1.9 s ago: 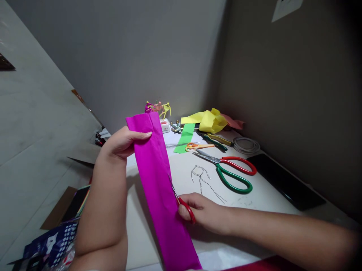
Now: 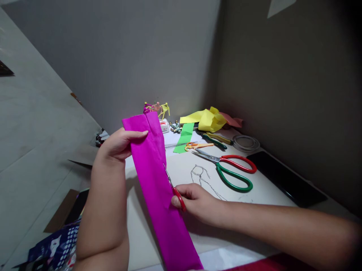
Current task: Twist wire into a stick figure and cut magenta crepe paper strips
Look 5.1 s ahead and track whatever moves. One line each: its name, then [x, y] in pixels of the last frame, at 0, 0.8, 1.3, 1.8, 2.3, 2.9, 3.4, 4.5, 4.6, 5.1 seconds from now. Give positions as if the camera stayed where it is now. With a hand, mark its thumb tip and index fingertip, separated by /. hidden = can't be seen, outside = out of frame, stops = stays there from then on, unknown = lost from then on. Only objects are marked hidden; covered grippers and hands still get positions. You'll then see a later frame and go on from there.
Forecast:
small red-handled scissors: [175, 192] [173, 188] [171, 183] [171, 182] [168, 177] [167, 174] [167, 170] [165, 163] [164, 161] [163, 159]
right hand: [168, 202]/[176, 210] [166, 195]/[173, 204] [164, 189]/[173, 199] [163, 188]/[172, 198] [162, 183]/[170, 193] [159, 178]/[168, 188] [159, 174]/[169, 185] [158, 167]/[169, 177] [157, 165]/[170, 175] [155, 162]/[169, 170]

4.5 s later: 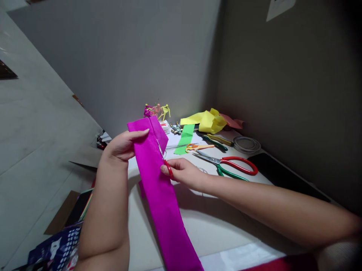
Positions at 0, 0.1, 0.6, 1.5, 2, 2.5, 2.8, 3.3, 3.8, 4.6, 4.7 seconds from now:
small red-handled scissors: [166, 163] [165, 162] [165, 159] [162, 153] [162, 150] [161, 147] [161, 146] [160, 143] [161, 139] [171, 144] [171, 146]
long magenta crepe paper sheet: [160, 194] [160, 194] [160, 195] [160, 194] [160, 194] [160, 192] [160, 192] [160, 191] [160, 190] [167, 195] [167, 196]
short magenta crepe paper strip: hidden hidden hidden [157, 135] [157, 135] [154, 129] [133, 192] [137, 194] [137, 196] [139, 184] [139, 184]
left hand: [151, 132]/[153, 130] [151, 132]/[153, 129] [151, 132]/[155, 130] [151, 132]/[153, 130] [152, 132]/[155, 130] [152, 133]/[155, 131] [152, 134]/[155, 132] [153, 134]/[156, 132] [154, 135]/[158, 134] [166, 146]/[169, 146] [167, 147]/[169, 148]
right hand: [159, 167]/[170, 177] [158, 165]/[171, 175] [156, 162]/[170, 170] [156, 156]/[170, 165] [154, 152]/[168, 161] [153, 149]/[168, 156] [153, 149]/[167, 156] [152, 144]/[168, 152] [154, 141]/[170, 148] [164, 140]/[169, 152] [164, 141]/[168, 152]

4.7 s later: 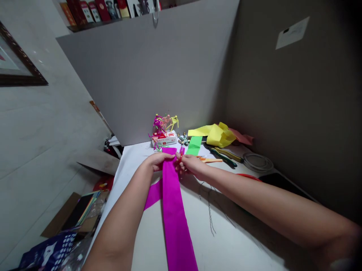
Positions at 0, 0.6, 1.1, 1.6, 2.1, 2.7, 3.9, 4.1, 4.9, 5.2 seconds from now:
small red-handled scissors: [180, 157] [177, 164] [201, 269] outside outside [231, 102] [202, 156] [206, 160] hidden hidden
long magenta crepe paper sheet: [174, 209] [178, 210] [179, 243] [169, 247] [147, 255] [205, 121] [205, 135] stops
short magenta crepe paper strip: [154, 194] [154, 194] [178, 189] [185, 201] [183, 209] [183, 207] hidden [204, 253] hidden hidden
left hand: [176, 158]/[178, 159] [166, 143]/[177, 155] [185, 175]/[183, 169] [188, 176]/[187, 173] [188, 176]/[186, 177] [189, 167]/[189, 165] [187, 182]/[174, 177] [181, 196]/[165, 197] [154, 180]/[170, 179] [159, 165]/[175, 168]
right hand: [174, 152]/[177, 163] [172, 171]/[174, 171] outside/[184, 267] outside outside [225, 109]/[224, 110] [203, 162]/[202, 153] [205, 165]/[205, 166] unknown

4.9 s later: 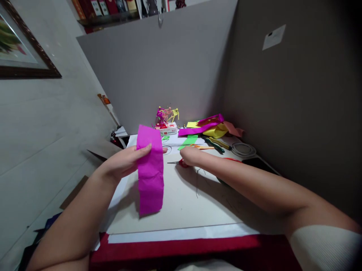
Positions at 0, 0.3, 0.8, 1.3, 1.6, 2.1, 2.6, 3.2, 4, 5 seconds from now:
short magenta crepe paper strip: [150, 172] [162, 161] [162, 171] [166, 178] [171, 189] [166, 199] [169, 194] [171, 194] [173, 197] [171, 199]
left hand: [154, 146]/[166, 149] [158, 139]/[170, 144] [151, 137]/[161, 139] [159, 149]/[159, 146] [161, 160]/[161, 155] [163, 168]/[163, 163] [162, 166]/[162, 163] [155, 174]/[158, 172] [145, 177]/[142, 177] [150, 176]/[141, 176]

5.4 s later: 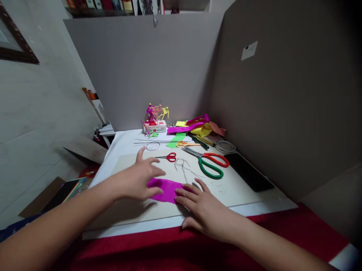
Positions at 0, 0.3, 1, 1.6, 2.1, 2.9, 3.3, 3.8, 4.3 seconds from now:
short magenta crepe paper strip: [165, 190] [156, 188] [147, 183] [150, 182] [151, 185] [180, 187] [177, 193] [175, 196] [173, 199]
left hand: [161, 190]/[166, 178] [172, 214]/[177, 189] [172, 206]/[181, 186] [171, 188]/[182, 177] [170, 187]/[172, 170] [175, 180]/[175, 190] [181, 181]/[176, 195] [176, 177]/[178, 184] [169, 176]/[174, 179]
right hand: [181, 228]/[173, 201] [185, 197]/[178, 181] [181, 189]/[181, 189] [187, 176]/[184, 176] [186, 174]/[184, 175] [187, 162]/[189, 155] [182, 170]/[181, 159] [179, 176]/[175, 177] [186, 178]/[174, 177]

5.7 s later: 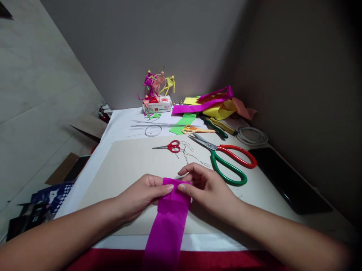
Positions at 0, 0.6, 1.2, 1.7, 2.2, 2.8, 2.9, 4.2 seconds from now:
short magenta crepe paper strip: [169, 224] [165, 225] [165, 224] [162, 225] [160, 224] [159, 227] [159, 227] [165, 225]
left hand: [175, 187]/[181, 194] [174, 185]/[176, 201] [173, 183]/[176, 194] [173, 184]/[172, 196] [177, 193]/[176, 205] [179, 206]/[180, 210] [180, 203]/[180, 211] [174, 187]/[174, 203]
right hand: [179, 187]/[181, 177] [179, 187]/[179, 188] [177, 189]/[178, 186] [178, 189]/[182, 193] [179, 185]/[181, 190] [176, 196]/[181, 195] [177, 193]/[181, 194] [175, 197]/[179, 193]

